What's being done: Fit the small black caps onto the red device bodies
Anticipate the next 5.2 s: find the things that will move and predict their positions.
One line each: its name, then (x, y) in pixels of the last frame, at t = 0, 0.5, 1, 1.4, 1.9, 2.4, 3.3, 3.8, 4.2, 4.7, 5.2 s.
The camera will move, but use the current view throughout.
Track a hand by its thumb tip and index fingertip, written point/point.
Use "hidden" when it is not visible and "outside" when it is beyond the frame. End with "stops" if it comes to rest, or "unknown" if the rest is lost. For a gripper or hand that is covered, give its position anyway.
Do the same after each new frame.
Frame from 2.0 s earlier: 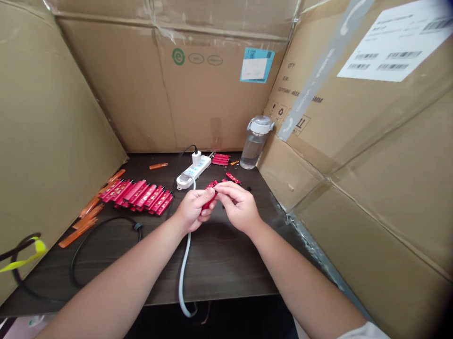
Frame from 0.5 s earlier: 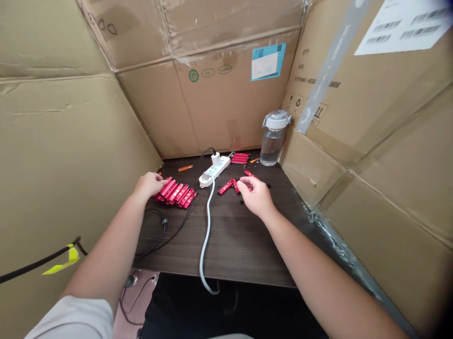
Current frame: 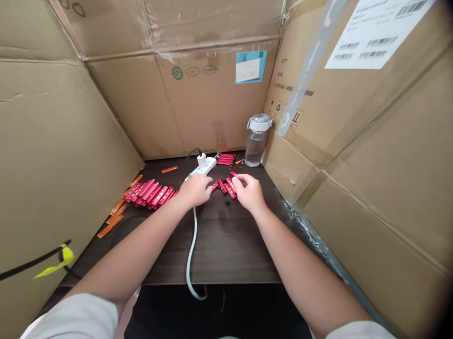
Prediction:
red device body: (214, 186) (215, 189) (217, 192) (222, 199) (214, 197) (210, 196) (205, 197) (207, 198) (208, 197) (209, 189) (215, 189)
small black cap: hidden hidden hidden (242, 182) (244, 179) (222, 191) hidden hidden hidden (224, 187) (223, 186)
left hand: (211, 186)/(211, 186) (214, 193)/(214, 189) (222, 197)/(222, 191) (226, 204)/(228, 199) (220, 200)/(221, 200) (227, 197)/(223, 198) (216, 194)/(220, 195) (215, 195)/(219, 196) (216, 194)/(219, 194) (216, 191)/(221, 185) (222, 192)/(226, 187)
right hand: (233, 178)/(232, 179) (243, 175)/(242, 176) (247, 184)/(244, 185) (242, 183)/(242, 187) (242, 177)/(243, 182) (221, 183)/(223, 190) (217, 197)/(219, 202) (216, 197)/(218, 202) (215, 196)/(217, 200) (223, 185)/(227, 182) (224, 183)/(225, 183)

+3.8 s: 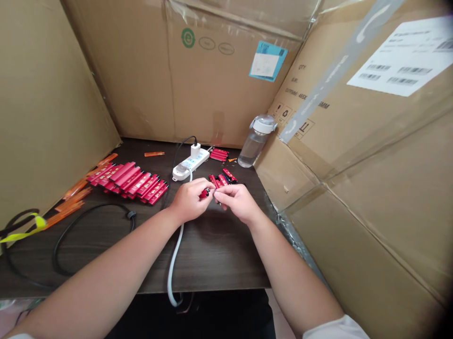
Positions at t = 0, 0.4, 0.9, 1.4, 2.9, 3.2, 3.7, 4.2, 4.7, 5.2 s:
red device body: (205, 194) (205, 194) (207, 185) (215, 186) (219, 186) (220, 188) (220, 190) (215, 185) (206, 180) (208, 181)
small black cap: hidden hidden (222, 184) (222, 183) (223, 184) (221, 186) (221, 186) (227, 180) (246, 184) (246, 184)
left hand: (211, 192)/(215, 193) (213, 191)/(216, 191) (213, 188)/(218, 182) (221, 190)/(225, 184) (221, 192)/(227, 188) (222, 194)/(228, 190) (222, 195)/(228, 191) (219, 188)/(222, 189) (213, 179)/(211, 184) (214, 182)/(213, 185)
right hand: (214, 195)/(214, 200) (214, 193)/(213, 197) (224, 182)/(226, 179) (227, 181)/(225, 180) (226, 183)/(225, 186) (225, 185)/(223, 187) (224, 187)/(224, 189) (229, 182)/(228, 185) (218, 205)/(217, 204) (218, 205)/(219, 203)

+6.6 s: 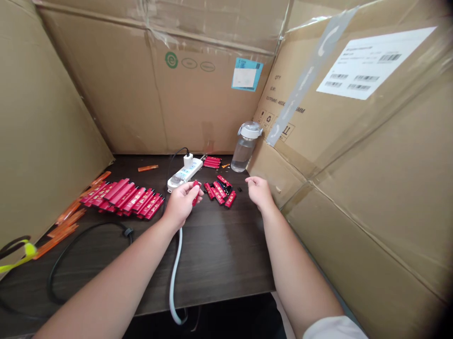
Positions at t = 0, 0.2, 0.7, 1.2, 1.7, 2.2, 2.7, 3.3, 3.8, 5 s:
red device body: (195, 193) (196, 193) (201, 190) (205, 192) (204, 194) (204, 195) (203, 199) (202, 200) stops
small black cap: (240, 189) (240, 189) (234, 184) (215, 194) (213, 197) (214, 194) (211, 195) (212, 194) (223, 201) (215, 195)
left hand: (202, 185)/(202, 189) (203, 186)/(202, 190) (207, 191)/(209, 193) (211, 195)/(213, 191) (214, 198)/(207, 204) (213, 197)/(210, 203) (214, 201)/(215, 199) (217, 202)/(210, 206) (209, 200)/(197, 209) (210, 202)/(199, 210)
right hand: (245, 182)/(242, 183) (243, 188)/(242, 188) (233, 186)/(233, 185) (215, 198)/(214, 197) (213, 201)/(211, 199) (214, 195)/(214, 193) (213, 198)/(211, 196) (215, 192)/(213, 194) (224, 193)/(217, 190) (218, 190)/(217, 190)

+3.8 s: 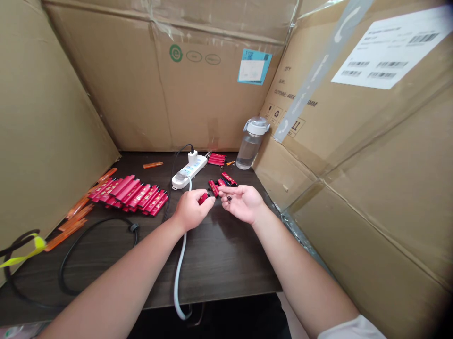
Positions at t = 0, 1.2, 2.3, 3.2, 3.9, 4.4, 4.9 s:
red device body: (203, 199) (205, 200) (208, 196) (207, 195) (207, 197) (207, 192) (105, 175)
small black cap: (229, 199) (221, 192) (213, 192) hidden hidden hidden hidden
left hand: (213, 197)/(202, 207) (214, 199)/(204, 208) (213, 197)/(207, 203) (207, 197)/(205, 201) (213, 201)/(211, 192) (210, 197)/(215, 190) (106, 179)/(105, 174)
right hand: (229, 190)/(222, 187) (223, 187)/(221, 187) (215, 191)/(213, 187) (211, 198)/(207, 192) (211, 196)/(209, 200) (215, 189)/(210, 194) (225, 183)/(215, 189)

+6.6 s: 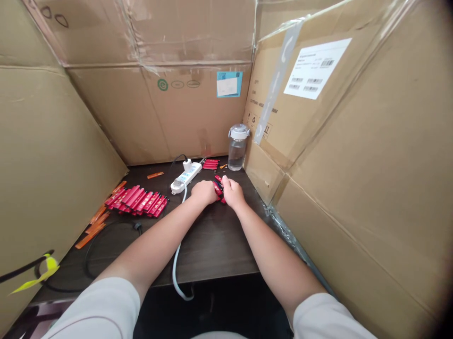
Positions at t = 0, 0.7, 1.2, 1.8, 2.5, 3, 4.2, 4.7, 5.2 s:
red device body: (215, 187) (200, 189) (185, 184) (196, 194) (197, 196) (193, 195) (194, 193) stops
small black cap: hidden hidden hidden (222, 191) (221, 190) (217, 188) (208, 190) (206, 189) (204, 190)
left hand: (217, 196)/(212, 192) (203, 196)/(201, 197) (192, 187)/(192, 182) (202, 198)/(204, 196) (202, 199)/(204, 197) (200, 197)/(201, 196) (201, 192)/(205, 196) (204, 195)/(208, 191) (202, 195)/(205, 193)
right hand: (224, 176)/(220, 186) (227, 176)/(223, 186) (222, 191)/(223, 194) (221, 192)/(222, 192) (223, 191)/(224, 192) (217, 186)/(217, 191) (208, 185)/(211, 184) (207, 186)/(209, 185) (204, 191)/(204, 192)

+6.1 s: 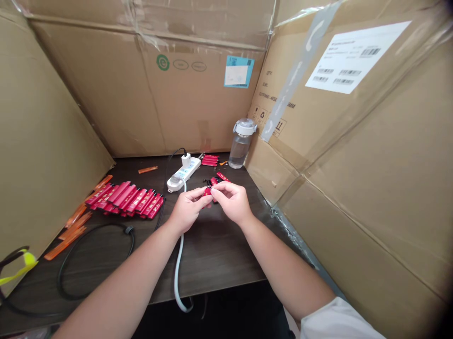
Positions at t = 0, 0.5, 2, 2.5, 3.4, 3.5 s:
red device body: (208, 191) (207, 193) (184, 185) (194, 189) (186, 184) (186, 184)
left hand: (212, 198)/(215, 192) (212, 199)/(215, 194) (192, 184)/(192, 183) (202, 190)/(202, 186) (193, 184)/(192, 182) (191, 183)/(191, 182)
right hand: (211, 190)/(212, 192) (214, 194)/(211, 195) (202, 196)/(198, 196) (221, 182)/(221, 179) (225, 176)/(226, 177) (215, 175)/(214, 176)

